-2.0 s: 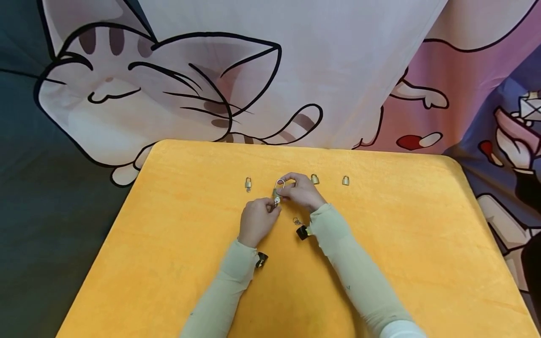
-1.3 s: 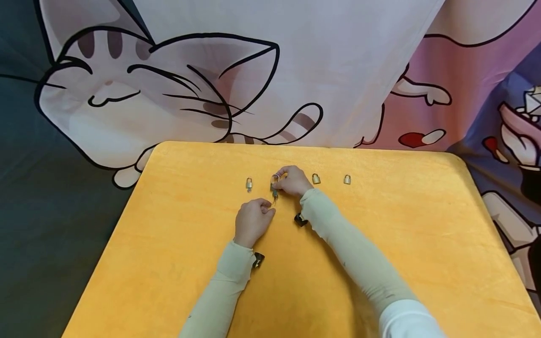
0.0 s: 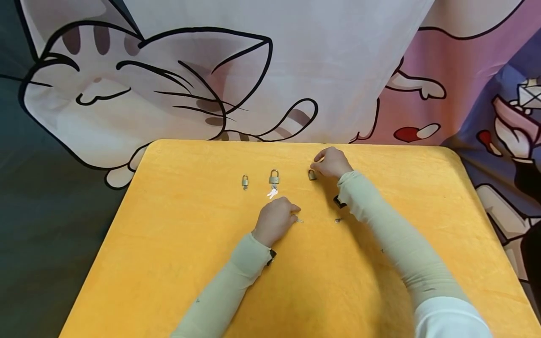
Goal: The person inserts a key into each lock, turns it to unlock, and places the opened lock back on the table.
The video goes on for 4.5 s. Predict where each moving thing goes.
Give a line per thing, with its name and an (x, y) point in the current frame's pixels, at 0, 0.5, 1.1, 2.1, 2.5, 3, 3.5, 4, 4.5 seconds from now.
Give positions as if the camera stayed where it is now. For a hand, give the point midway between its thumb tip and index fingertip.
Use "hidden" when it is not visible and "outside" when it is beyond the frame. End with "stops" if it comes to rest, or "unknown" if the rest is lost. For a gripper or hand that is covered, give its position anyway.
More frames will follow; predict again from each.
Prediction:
medium brass padlock: (312, 175) (311, 175) (309, 175) (303, 183) (298, 188) stops
silver key on a ring: (299, 221) (299, 220) (298, 221) (290, 204) (290, 198) stops
left hand: (298, 217) (297, 221) (295, 221) (289, 205) (289, 200) (288, 198) (289, 196) (293, 201) (292, 201)
right hand: (312, 164) (310, 173) (310, 176) (302, 180) (299, 184) (297, 188) stops

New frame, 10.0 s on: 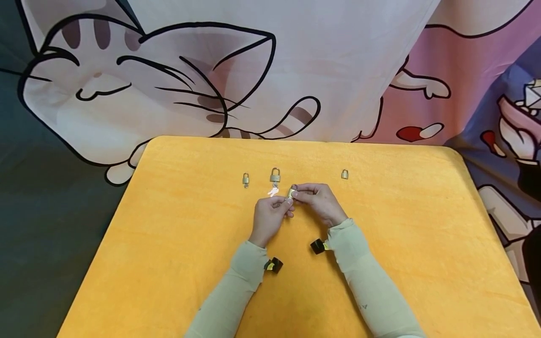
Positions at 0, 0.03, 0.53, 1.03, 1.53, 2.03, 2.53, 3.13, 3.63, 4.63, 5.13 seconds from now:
medium brass padlock: (292, 192) (292, 192) (293, 193) (292, 192) (293, 192) (293, 193) (293, 193) (293, 193) (293, 192) (293, 191) (298, 182)

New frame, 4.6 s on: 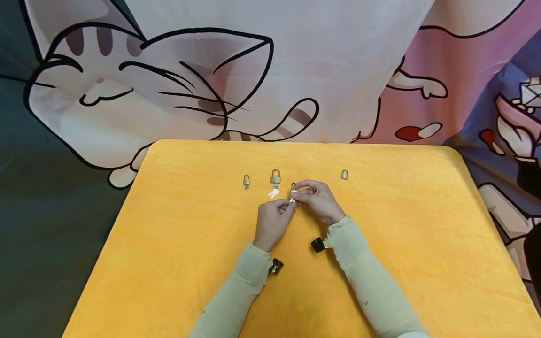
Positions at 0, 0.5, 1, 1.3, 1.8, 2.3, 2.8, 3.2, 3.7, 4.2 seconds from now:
medium brass padlock: (293, 192) (298, 183) (299, 181) stops
silver key on a ring: (292, 200) (296, 193) (298, 189) stops
small brass padlock: (344, 176) (344, 176) (344, 176) (344, 176) (344, 176) (344, 176) (343, 175) (340, 177) (333, 178) (317, 188)
small silver key: hidden hidden hidden hidden (340, 219) (340, 219) (342, 219) (341, 218) (325, 204) (312, 197)
left hand: (295, 205) (290, 204) (288, 204) (287, 203) (303, 205) (338, 218) (341, 222) (340, 223) (325, 210) (311, 202)
right hand: (292, 192) (296, 183) (299, 181) (302, 181) (331, 170) (353, 171) (345, 175) (341, 176) (333, 176) (318, 185)

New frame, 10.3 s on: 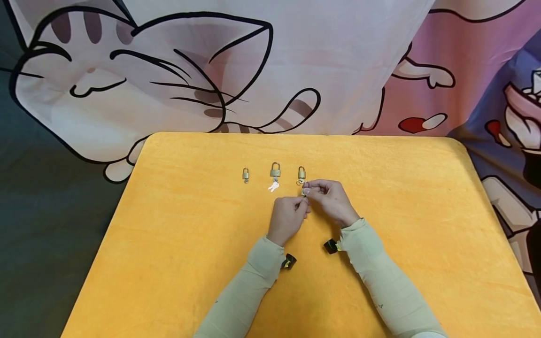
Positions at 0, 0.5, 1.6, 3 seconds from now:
small brass padlock: (305, 190) (305, 190) (306, 189) (324, 172)
small silver key: (304, 196) (304, 196) (305, 196) (324, 181)
left hand: (308, 205) (308, 205) (310, 202) (295, 189)
right hand: (304, 189) (303, 189) (304, 188) (323, 170)

